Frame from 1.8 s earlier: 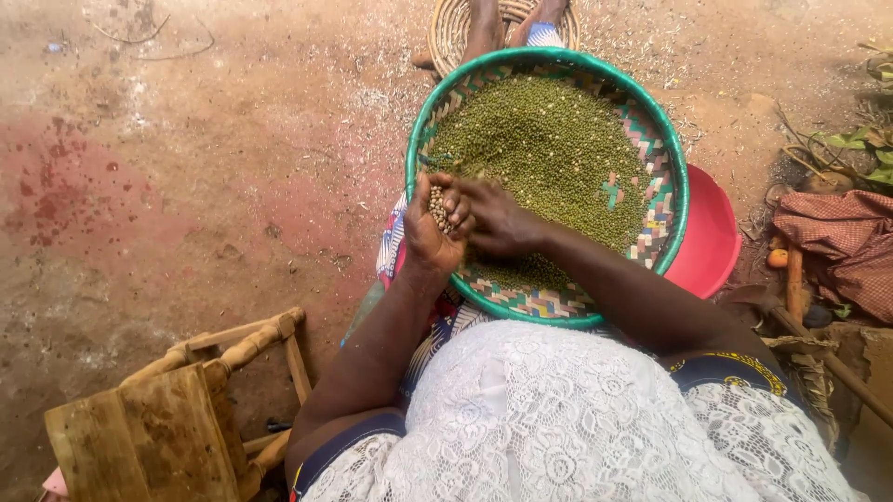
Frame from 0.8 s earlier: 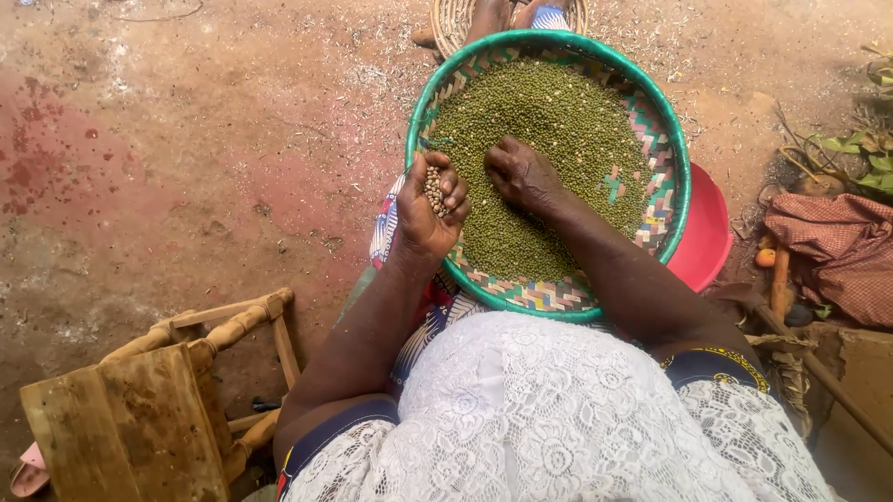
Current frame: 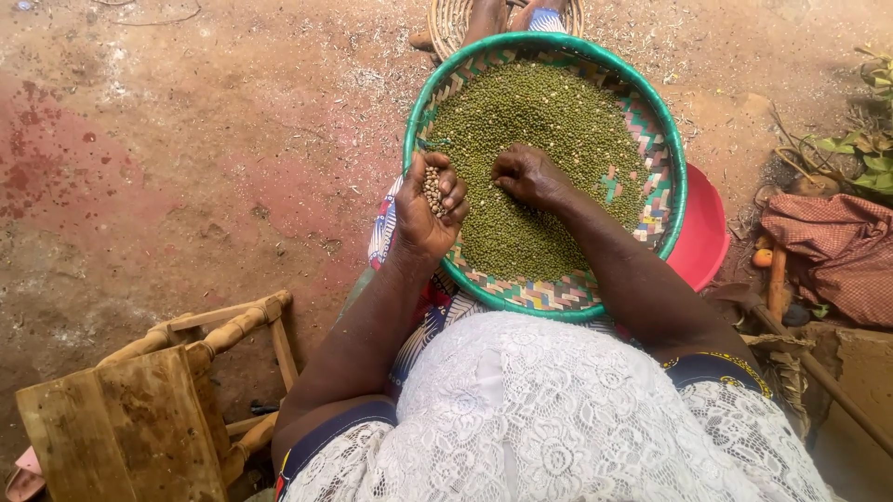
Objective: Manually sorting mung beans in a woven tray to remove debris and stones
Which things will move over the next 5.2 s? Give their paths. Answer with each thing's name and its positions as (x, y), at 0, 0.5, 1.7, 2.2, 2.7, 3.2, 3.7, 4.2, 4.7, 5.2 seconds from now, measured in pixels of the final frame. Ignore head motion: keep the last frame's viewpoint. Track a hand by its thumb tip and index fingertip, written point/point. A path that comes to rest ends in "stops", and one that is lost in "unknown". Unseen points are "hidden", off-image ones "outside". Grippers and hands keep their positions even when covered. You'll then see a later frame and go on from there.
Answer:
handful of pale beans and debris: (433, 191) (431, 189) (409, 179) (403, 177) (401, 175) (406, 176) (406, 176) (411, 179) (404, 171) (410, 179)
left hand: (409, 157)/(438, 160) (406, 154)/(436, 157) (382, 147)/(415, 146) (373, 146)/(407, 148) (375, 146)/(403, 146) (377, 144)/(406, 146) (376, 144)/(406, 145) (382, 148)/(414, 149) (375, 139)/(406, 139) (383, 149)/(413, 150)
right hand: (496, 188)/(496, 180) (504, 181)/(498, 174) (499, 202)/(501, 195) (502, 186)/(501, 179) (498, 197)/(501, 192) (469, 173)/(460, 162) (466, 177)/(467, 170) (469, 163)/(464, 157) (454, 161)/(458, 158) (458, 178)/(463, 173)

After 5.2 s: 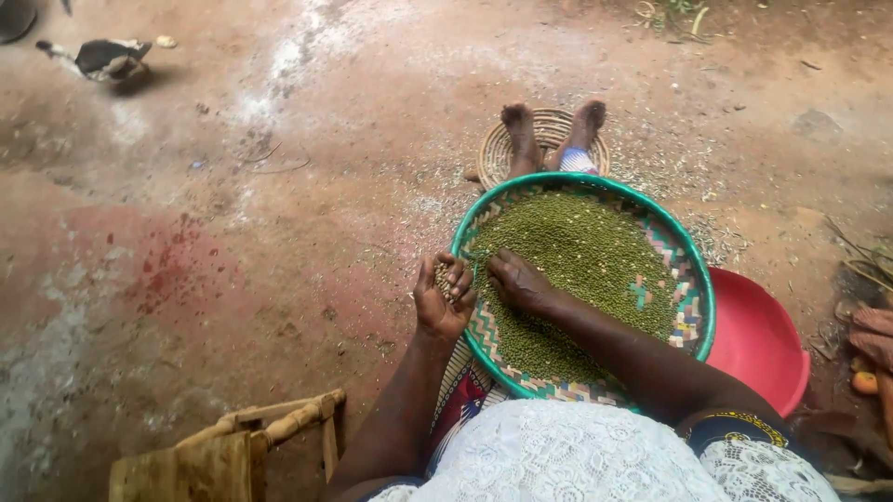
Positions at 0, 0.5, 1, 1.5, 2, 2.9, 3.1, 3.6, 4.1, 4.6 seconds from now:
right hand: (490, 281)/(494, 276) (509, 252)/(510, 245) (491, 249)/(488, 241) (490, 251)/(486, 241) (488, 253)/(492, 250) (496, 250)/(498, 247) (495, 251)/(493, 246) (495, 252)/(498, 249) (503, 239)/(489, 239) (501, 238)/(492, 238)

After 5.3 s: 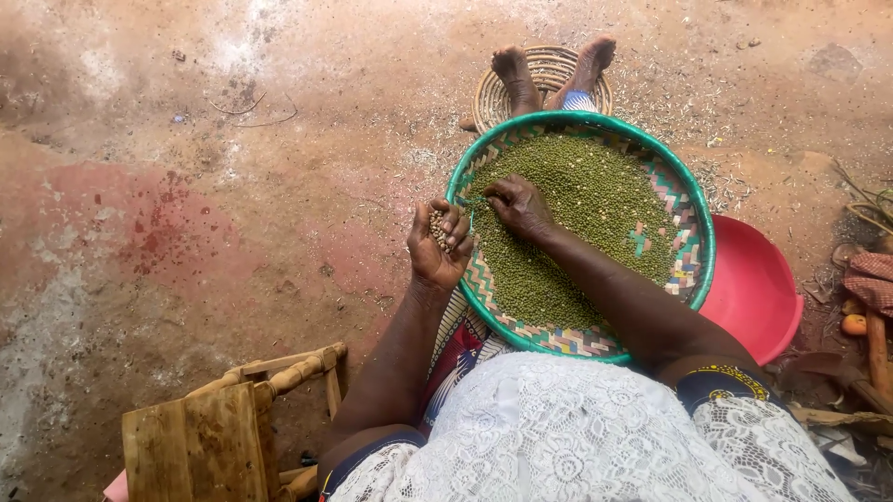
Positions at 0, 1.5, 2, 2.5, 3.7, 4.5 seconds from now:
handful of pale beans and debris: (438, 230) (439, 228) (476, 247) (488, 262) (449, 244) (451, 241)
left hand: (416, 205)/(441, 204) (420, 202)/(441, 202) (458, 209)/(479, 217) (483, 220)/(493, 235) (432, 212)/(448, 221) (436, 212)/(451, 219)
right hand: (490, 201)/(484, 195) (519, 181)/(511, 192) (540, 158)/(524, 172) (491, 226)/(467, 226) (503, 221)/(506, 219) (511, 216)/(512, 212)

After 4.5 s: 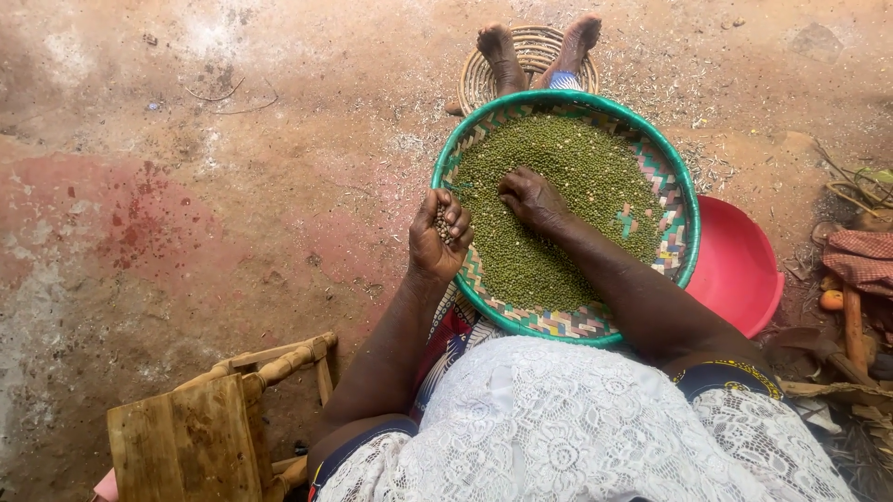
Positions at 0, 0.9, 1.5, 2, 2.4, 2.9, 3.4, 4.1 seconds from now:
right hand: (502, 198)/(503, 194) (486, 185)/(478, 176) (485, 185)/(487, 184) (482, 191)/(477, 183) (480, 192)/(481, 189) (491, 183)/(494, 180) (490, 189)/(493, 186) (479, 195)/(478, 191)

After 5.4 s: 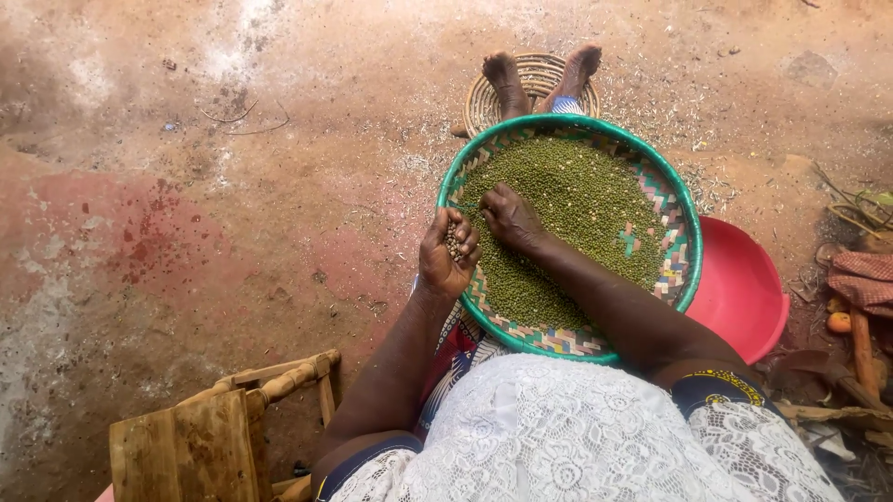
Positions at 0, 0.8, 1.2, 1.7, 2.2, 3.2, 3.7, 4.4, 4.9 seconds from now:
right hand: (487, 211)/(486, 208) (487, 213)/(489, 210) (511, 184)/(509, 180) (498, 201)/(501, 197) (495, 202)/(495, 198) (499, 215)/(496, 209) (503, 200)/(498, 194) (487, 207)/(490, 208) (489, 207)/(493, 209)

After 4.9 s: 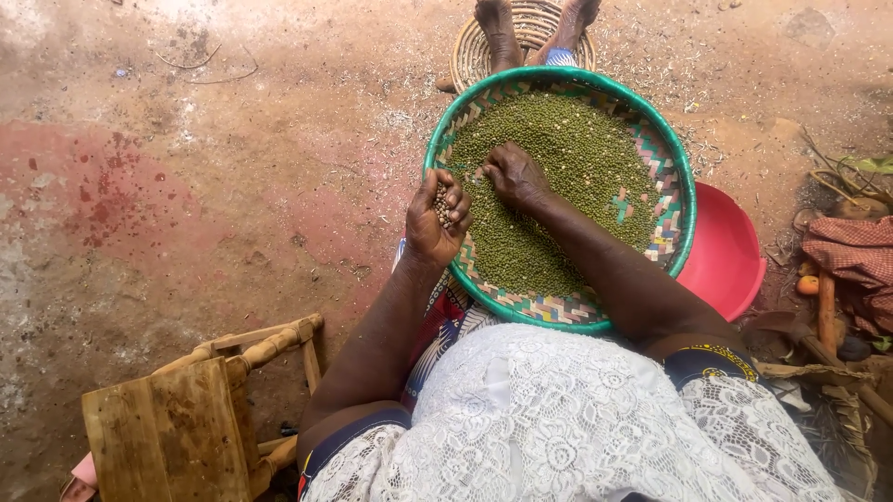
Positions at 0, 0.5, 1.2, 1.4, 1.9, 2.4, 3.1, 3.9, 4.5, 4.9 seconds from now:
right hand: (487, 169)/(491, 170) (474, 185)/(477, 181) (478, 189)/(479, 184) (471, 212)/(477, 206) (474, 216)/(477, 211) (503, 183)/(503, 173) (514, 233)/(517, 229) (491, 202)/(490, 196) (500, 190)/(500, 189) (490, 202)/(489, 196)

